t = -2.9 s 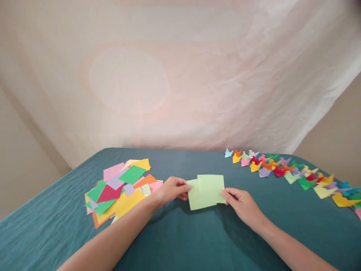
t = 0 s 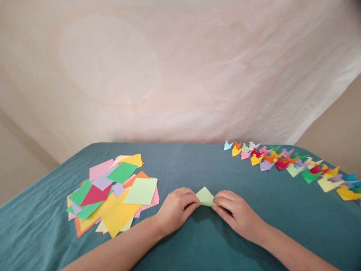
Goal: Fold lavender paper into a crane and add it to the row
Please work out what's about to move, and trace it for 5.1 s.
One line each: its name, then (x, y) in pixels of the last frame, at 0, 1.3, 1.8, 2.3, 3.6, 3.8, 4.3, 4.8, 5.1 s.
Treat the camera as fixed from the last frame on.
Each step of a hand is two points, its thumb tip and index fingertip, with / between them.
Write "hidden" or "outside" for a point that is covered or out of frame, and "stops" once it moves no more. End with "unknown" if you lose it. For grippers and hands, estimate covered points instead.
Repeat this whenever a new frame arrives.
right hand: (215, 207)/(215, 211) (215, 198)/(217, 202) (215, 197)/(215, 199) (215, 207)/(210, 204) (217, 203)/(208, 200) stops

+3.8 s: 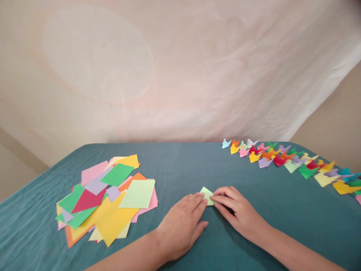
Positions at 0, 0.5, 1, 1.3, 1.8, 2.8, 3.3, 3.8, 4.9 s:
left hand: (208, 225)/(211, 203) (209, 226)/(210, 203) (209, 226)/(210, 203) (209, 226)/(210, 203) (208, 224)/(210, 201) (209, 227)/(211, 201) (212, 228)/(212, 202) (214, 232)/(211, 204) unknown
right hand: (218, 204)/(208, 200) (219, 204)/(207, 199) (219, 204)/(208, 199) (219, 204)/(208, 199) (218, 204)/(208, 200) (217, 210)/(209, 203) (216, 213)/(208, 203) (217, 218)/(209, 206) (233, 219)/(230, 211)

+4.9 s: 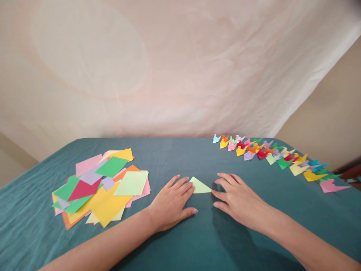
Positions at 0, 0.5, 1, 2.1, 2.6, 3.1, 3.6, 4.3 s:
right hand: (215, 202)/(214, 196) (220, 191)/(206, 187) (209, 197)/(199, 192) (207, 196)/(198, 193) (208, 195)/(199, 194) (219, 196)/(212, 194) (216, 188)/(207, 189) (201, 192)/(198, 177)

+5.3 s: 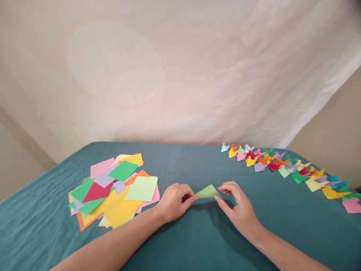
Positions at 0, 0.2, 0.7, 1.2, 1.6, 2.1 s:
left hand: (197, 198)/(193, 201) (197, 199)/(193, 202) (204, 215)/(207, 198) (198, 201)/(203, 198) (198, 199)/(202, 197) (196, 197)/(202, 196)
right hand: (219, 196)/(220, 191) (218, 199)/(217, 195) (219, 201)/(211, 199) (220, 204)/(211, 203) (216, 206)/(209, 203) (216, 207)/(206, 203)

